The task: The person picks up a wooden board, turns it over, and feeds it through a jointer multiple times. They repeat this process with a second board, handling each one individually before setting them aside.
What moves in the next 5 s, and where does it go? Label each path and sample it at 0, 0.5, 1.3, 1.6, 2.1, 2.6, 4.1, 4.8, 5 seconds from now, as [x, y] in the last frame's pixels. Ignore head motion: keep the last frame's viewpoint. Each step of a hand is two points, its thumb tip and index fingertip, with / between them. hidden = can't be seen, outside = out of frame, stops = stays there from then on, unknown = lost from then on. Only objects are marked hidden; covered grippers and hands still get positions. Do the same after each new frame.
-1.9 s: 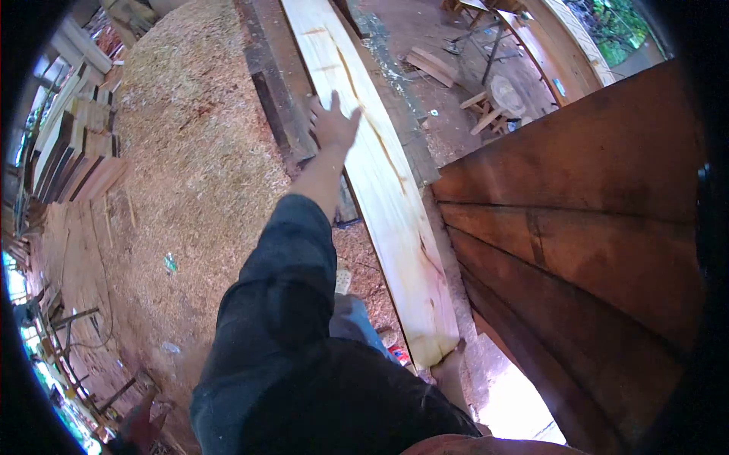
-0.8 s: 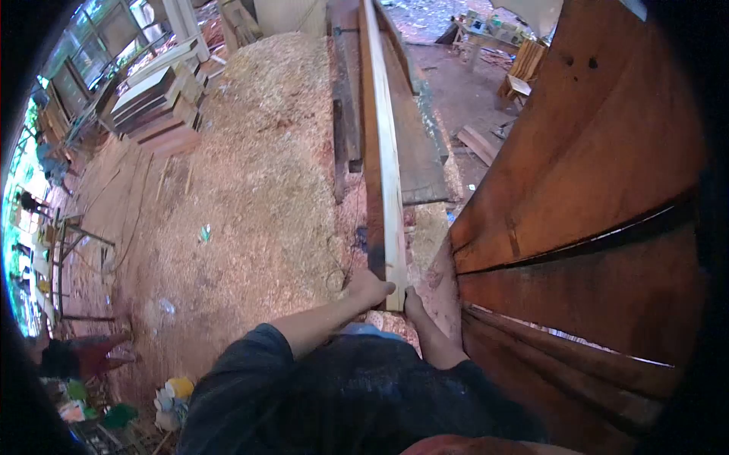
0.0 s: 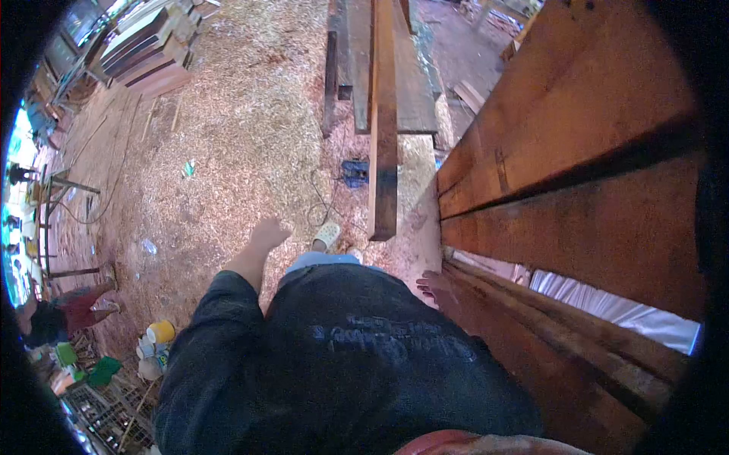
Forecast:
long wooden board: [384, 97] [384, 97] [388, 80] [369, 79] [376, 62] outside [348, 89] [337, 106] [338, 109]
left hand: [292, 232]/[280, 228] [312, 239]/[303, 230] [394, 210]/[368, 177] [353, 200]/[352, 194] [353, 170]/[359, 167] outside/[354, 4] [336, 180]/[333, 179] [322, 181]/[323, 182] [322, 183]/[322, 187]
right hand: [424, 272]/[419, 274] [398, 264]/[396, 265] [398, 275]/[394, 280] [388, 236]/[383, 241] [396, 209]/[386, 203] [487, 103]/[441, 94] [350, 208]/[357, 216] [335, 209]/[340, 212] [334, 206]/[341, 208]

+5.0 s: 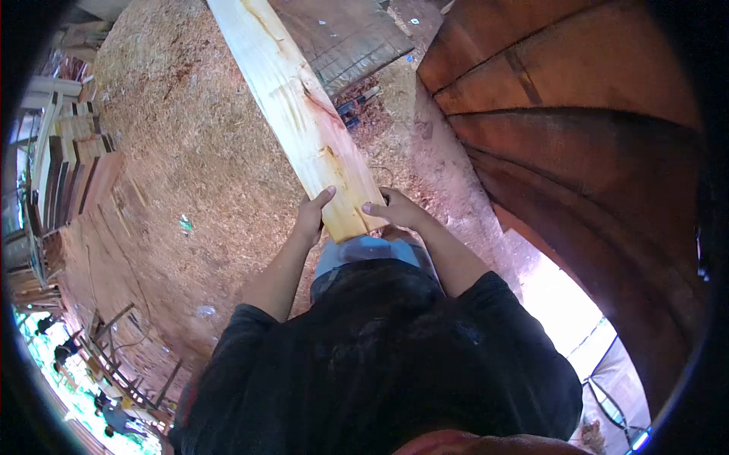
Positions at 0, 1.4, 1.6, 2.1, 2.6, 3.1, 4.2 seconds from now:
long wooden board: [290, 97] [265, 18] [278, 7] [327, 42] [427, 142] [428, 152] outside
left hand: [332, 189]/[331, 185] [360, 143]/[330, 129] [363, 89]/[314, 74] [401, 113]/[350, 95] [484, 277]/[500, 260] [488, 267]/[494, 263] [247, 145]/[238, 138]
right hand: [363, 209]/[365, 197] [343, 217]/[373, 172] [377, 201]/[396, 168] [430, 250]/[444, 224] [505, 336]/[517, 315] [510, 342]/[522, 326] [342, 104]/[364, 70]

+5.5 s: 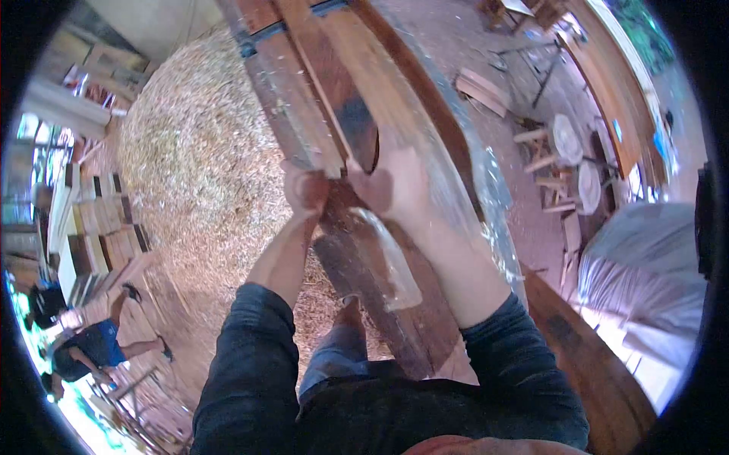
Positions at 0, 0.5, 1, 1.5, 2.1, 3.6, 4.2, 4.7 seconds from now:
long wooden board: [310, 40] [281, 35] [278, 12] [248, 14] [341, 205] [485, 442] [474, 424] [461, 394]
left hand: [319, 154]/[293, 165] [318, 157]/[291, 162] [313, 156]/[286, 157] [308, 157]/[284, 161] [391, 261]/[414, 247] [485, 448]/[486, 446] outside [478, 441]/[479, 438]
right hand: [355, 167]/[380, 141] [265, 10]/[288, 6] outside [279, 58]/[300, 39] [422, 386]/[447, 358] outside outside outside

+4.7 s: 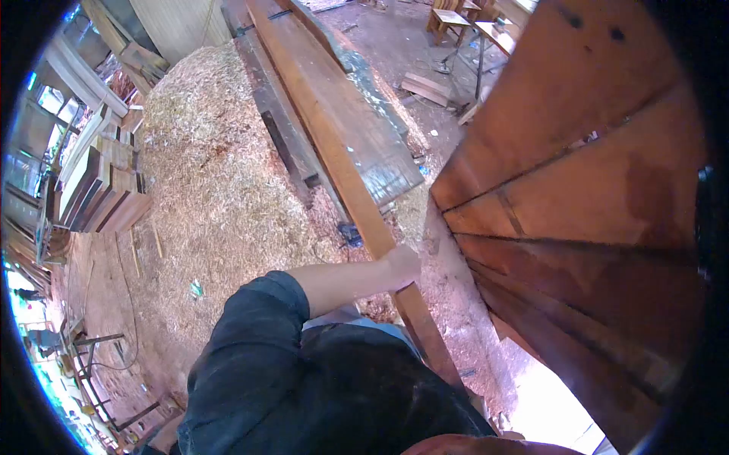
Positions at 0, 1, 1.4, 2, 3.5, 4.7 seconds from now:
long wooden board: [339, 165] [267, 42] [251, 20] [242, 2] [240, 19] [330, 202]
left hand: [399, 278]/[399, 275] [280, 69]/[286, 70] [248, 48]/[245, 51] [251, 46]/[244, 52] [260, 55]/[268, 53] [359, 258]/[376, 254]
right hand: [469, 408]/[478, 382] [318, 163]/[339, 154] [264, 64]/[283, 59] [243, 12]/[256, 9] [264, 108]/[284, 100] [409, 390]/[425, 369]

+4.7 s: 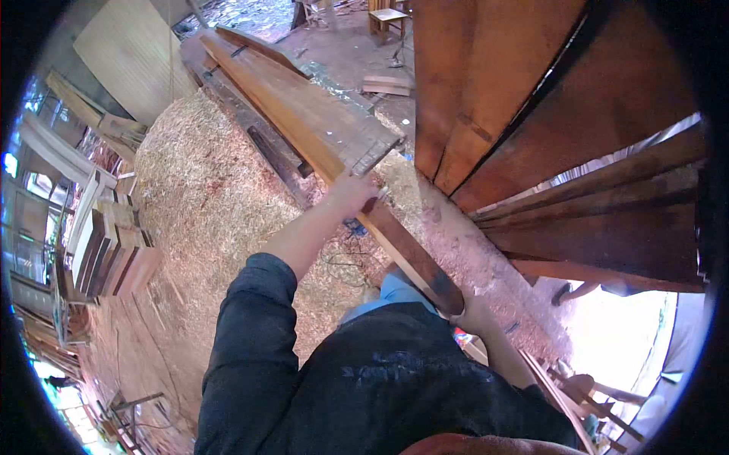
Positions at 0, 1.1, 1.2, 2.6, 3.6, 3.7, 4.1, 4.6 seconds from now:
long wooden board: [321, 157] [407, 225] [406, 225] [296, 114] [235, 63] [236, 64] [239, 68] [220, 52]
left hand: [360, 202]/[373, 195] [488, 307]/[486, 305] [483, 303]/[484, 299] [319, 139]/[322, 135] [226, 79]/[223, 74] [224, 90]/[218, 95] [232, 87]/[222, 99] [232, 87]/[222, 96]
right hand: [449, 317]/[457, 292] [547, 387]/[548, 368] [544, 387]/[546, 366] [408, 244]/[416, 226] [261, 97]/[279, 88] [262, 96]/[277, 87] [259, 94]/[271, 85] [234, 70]/[245, 63]

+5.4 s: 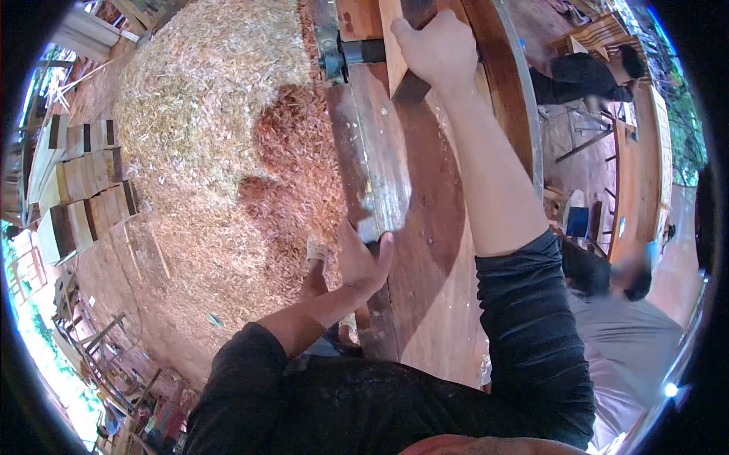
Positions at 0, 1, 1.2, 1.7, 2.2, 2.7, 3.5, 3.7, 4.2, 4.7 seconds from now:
long wooden board: [401, 14] [383, 8] [406, 99] [438, 404] [418, 441] outside outside outside outside [427, 453]
left hand: [386, 236]/[351, 212] [371, 233]/[344, 214] [369, 261]/[353, 231] [437, 385]/[442, 376] [426, 435]/[426, 431] outside/[421, 453] outside outside outside outside
right hand: [395, 24]/[439, 26] [400, 159]/[448, 139] [405, 317]/[443, 300] [412, 437]/[431, 429] outside/[419, 446] outside outside outside outside outside

